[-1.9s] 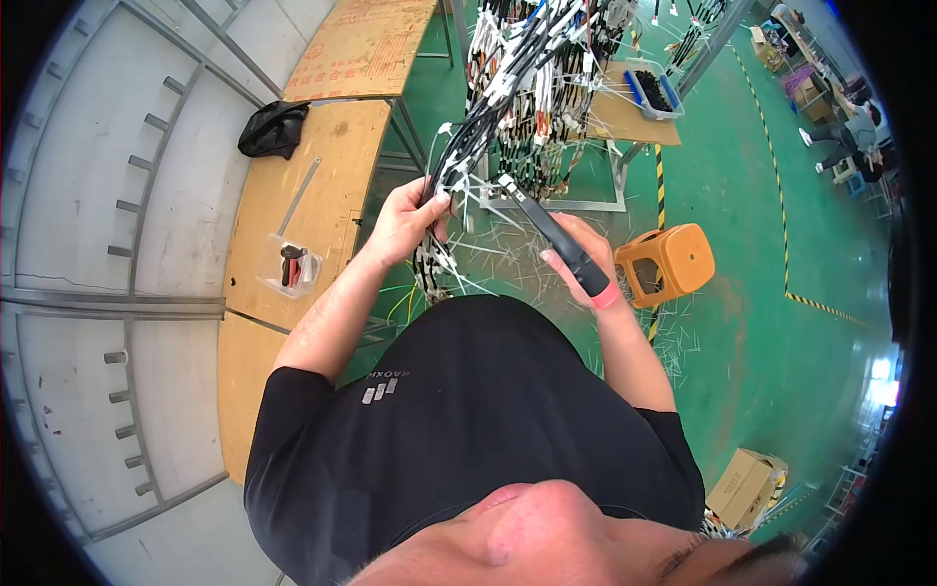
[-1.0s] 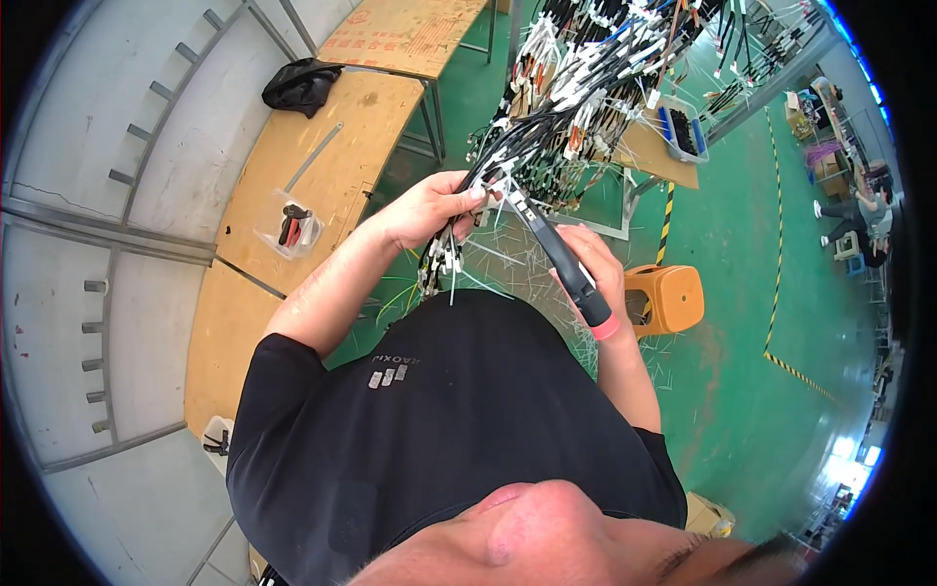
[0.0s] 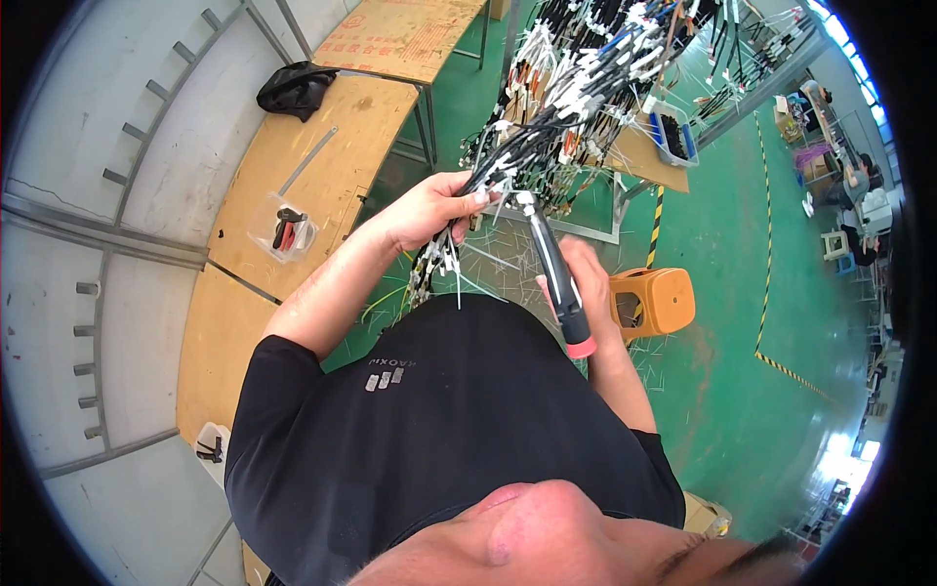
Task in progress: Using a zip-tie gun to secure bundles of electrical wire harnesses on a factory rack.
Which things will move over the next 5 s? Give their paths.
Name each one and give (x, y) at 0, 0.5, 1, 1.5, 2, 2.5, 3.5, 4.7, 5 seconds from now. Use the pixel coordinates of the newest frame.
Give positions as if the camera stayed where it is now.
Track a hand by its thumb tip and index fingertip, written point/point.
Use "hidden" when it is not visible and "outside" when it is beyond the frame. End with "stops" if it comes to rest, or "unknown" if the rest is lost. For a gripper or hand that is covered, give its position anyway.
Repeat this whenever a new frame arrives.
black zip-tie gun with red cap: (558, 278) (535, 275) (579, 256) (564, 258) (562, 260) (574, 273) (587, 234) (558, 224) (562, 222)
left hand: (489, 198)/(498, 202) (491, 215)/(490, 205) (477, 197)/(479, 207) (476, 193)/(491, 208) (482, 193)/(491, 207) (497, 207)/(500, 216) (453, 179)/(453, 210) (455, 181)/(444, 213) (461, 191)/(456, 227)
right hand: (540, 274)/(555, 253) (548, 265)/(548, 241) (549, 259)/(556, 225) (533, 271)/(530, 233) (530, 273)/(529, 236) (543, 285)/(543, 251) (560, 242)/(567, 211) (531, 244)/(511, 201) (530, 239)/(513, 197)

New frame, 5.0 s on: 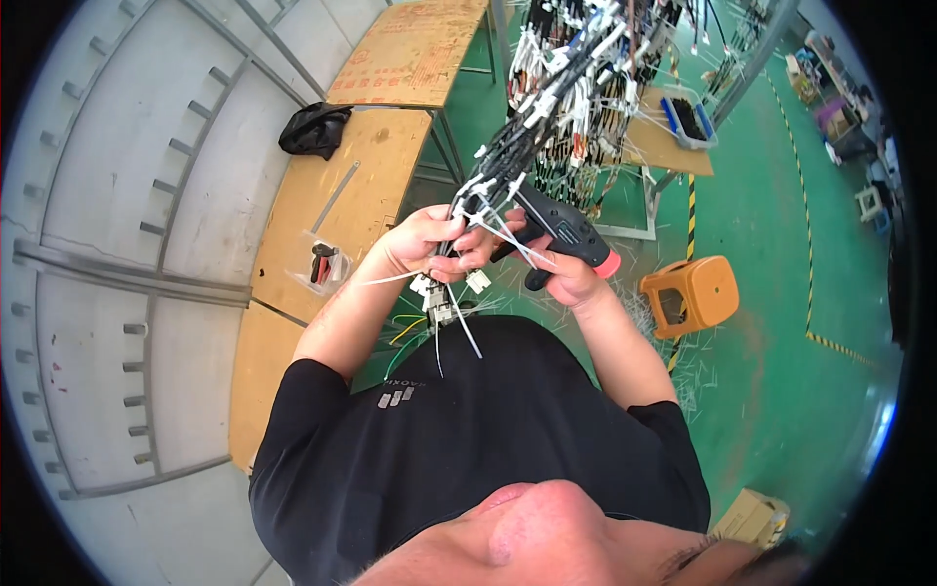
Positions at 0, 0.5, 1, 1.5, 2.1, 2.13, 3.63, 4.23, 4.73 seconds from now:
black zip-tie gun with red cap: (564, 229) (573, 223) (565, 220) (577, 210) (537, 144) (532, 142) (549, 257) (589, 280) (580, 287)
bundle of black wire harnesses with white zip ties: (505, 158) (522, 176) (537, 182) (528, 178) (538, 185) (540, 185) (531, 180) (508, 186) (514, 181)
left hand: (454, 214)/(456, 248) (475, 239)/(505, 235) (471, 211)/(474, 240) (449, 210)/(439, 240) (474, 216)/(475, 231) (477, 217)/(478, 231) (525, 232)/(528, 227) (500, 232)/(499, 234) (503, 237)/(501, 238)
right hand: (532, 250)/(514, 211) (549, 253)/(530, 211) (540, 249)/(514, 215) (544, 232)/(536, 191) (521, 177)/(504, 148) (515, 176)/(501, 146) (523, 272)/(515, 259) (576, 297)/(571, 266) (576, 293)/(567, 257)

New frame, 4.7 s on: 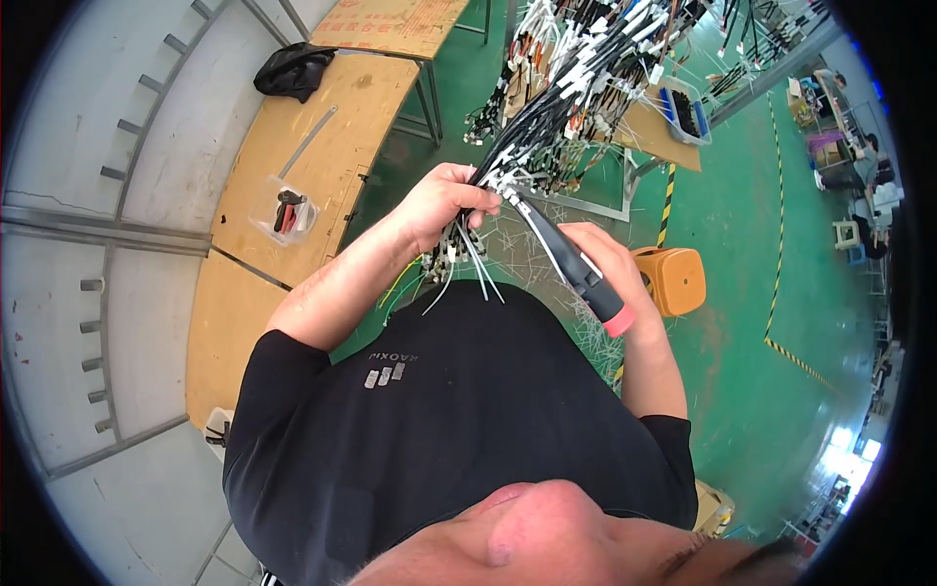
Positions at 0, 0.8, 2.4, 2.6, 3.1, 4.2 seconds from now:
black zip-tie gun with red cap: (571, 264) (592, 235) (645, 231) (625, 251) (570, 262) (552, 270)
bundle of black wire harnesses with white zip ties: (515, 144) (496, 124) (526, 138) (525, 138) (526, 135) (534, 138)
left hand: (496, 201)/(493, 202) (463, 173)/(464, 194) (490, 174)/(510, 189) (490, 174)/(506, 195) (493, 174)/(505, 196) (494, 195)/(500, 175)
right hand: (567, 270)/(561, 231) (572, 236)/(579, 202) (618, 275)/(591, 226) (594, 273)/(594, 221) (552, 281)/(560, 236) (549, 263)/(550, 237)

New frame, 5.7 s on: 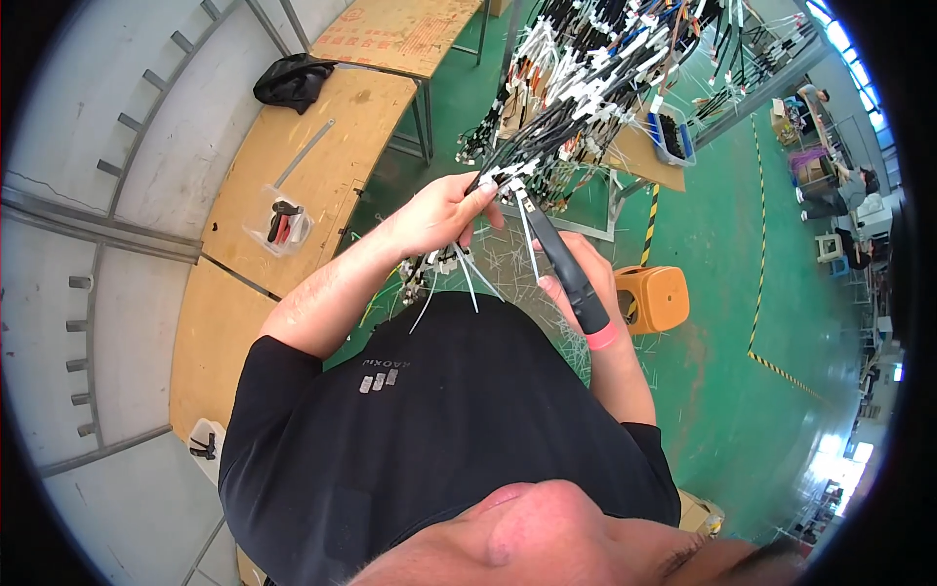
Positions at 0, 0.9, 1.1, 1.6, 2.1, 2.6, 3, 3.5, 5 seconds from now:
black zip-tie gun with red cap: (567, 270) (568, 277) (558, 273) (543, 208) (525, 175) (564, 221) (558, 251) (549, 271) (587, 267)
bundle of black wire harnesses with white zip ties: (527, 146) (545, 148) (538, 148) (543, 162) (516, 145) (475, 132) (496, 145) (487, 150) (490, 156)
left hand: (492, 191)/(500, 205) (498, 199)/(523, 152) (498, 202)/(499, 143) (452, 184)/(472, 187) (463, 249)/(468, 247) (412, 218)/(415, 228) (435, 229)/(435, 237) (430, 226)/(423, 246) (452, 234)/(447, 254)
right hand: (539, 277)/(545, 242) (546, 279)/(559, 263) (558, 264)/(564, 240) (521, 247)/(507, 216) (501, 217)/(487, 175) (542, 249)/(531, 218) (541, 269)/(533, 235) (538, 287)/(537, 249) (576, 282)/(569, 257)

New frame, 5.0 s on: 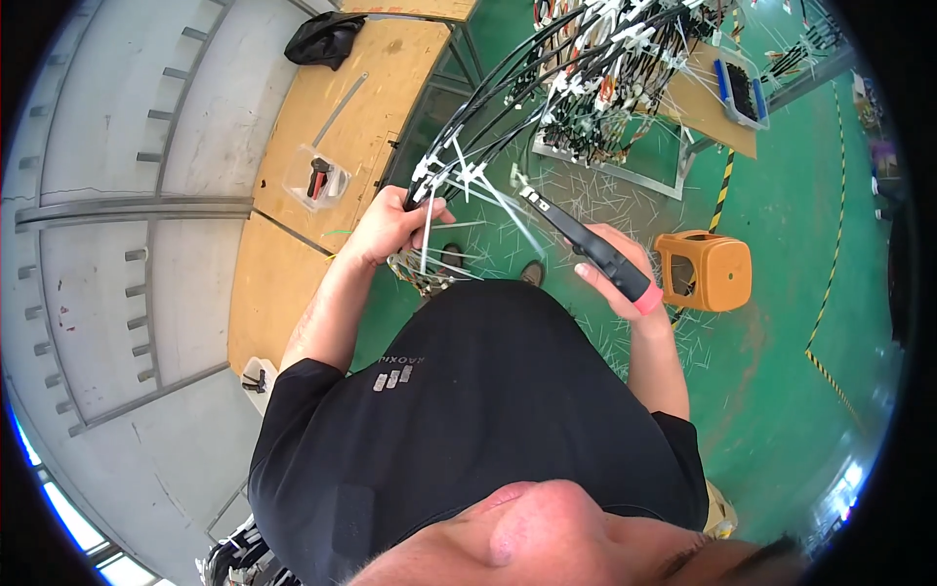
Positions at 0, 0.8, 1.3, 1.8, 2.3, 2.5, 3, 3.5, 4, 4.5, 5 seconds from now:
black zip-tie gun with red cap: (597, 251) (536, 270) (551, 265) (540, 260) (531, 264) (522, 262) (527, 266) (530, 270) (521, 277) (515, 258) (513, 232)
bundle of black wire harnesses with white zip ties: (490, 114) (510, 128) (502, 118) (516, 131) (516, 133) (509, 134) (515, 152) (513, 148) (495, 127) (482, 131) (474, 127)
left hand: (445, 204)/(444, 224) (439, 220)/(427, 225) (436, 212)/(419, 222) (436, 218)/(430, 225) (436, 226)/(429, 223) (433, 220)/(426, 220) (435, 237)/(432, 225) (431, 235)/(429, 222) (417, 208)/(427, 210) (403, 207)/(436, 214) (406, 211)/(422, 233)
right hand: (581, 267)/(578, 236) (512, 281)/(522, 255) (517, 276)/(536, 238) (503, 279)/(508, 237) (510, 257)/(526, 252) (506, 259)/(517, 234) (502, 271)/(518, 245) (506, 275)/(524, 255) (533, 266)/(527, 244) (493, 265)/(493, 230) (492, 274)/(476, 226)

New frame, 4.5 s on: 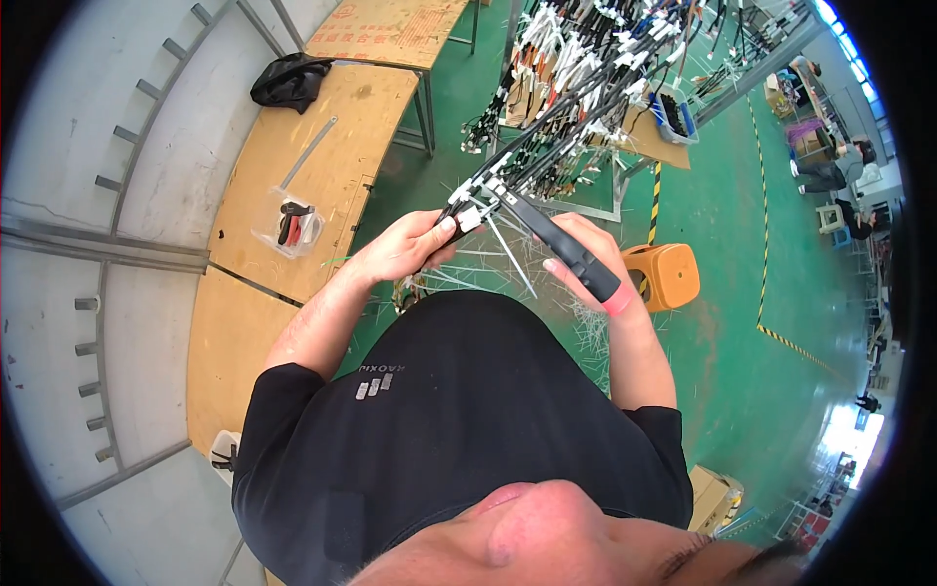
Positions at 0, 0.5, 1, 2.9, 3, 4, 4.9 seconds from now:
black zip-tie gun with red cap: (570, 252) (580, 224) (549, 258) (533, 261) (529, 262) (585, 251) (552, 257)
left hand: (455, 219)/(477, 228) (461, 222)/(466, 248) (468, 223)/(451, 233) (467, 219)/(454, 231) (472, 224)/(454, 230) (457, 203)/(459, 231) (467, 213)/(475, 242)
right hand: (550, 262)/(547, 231) (564, 263)/(540, 226) (542, 264)/(535, 226) (550, 244)/(542, 217) (545, 246)/(537, 219) (584, 294)/(536, 251) (540, 272)/(531, 238)

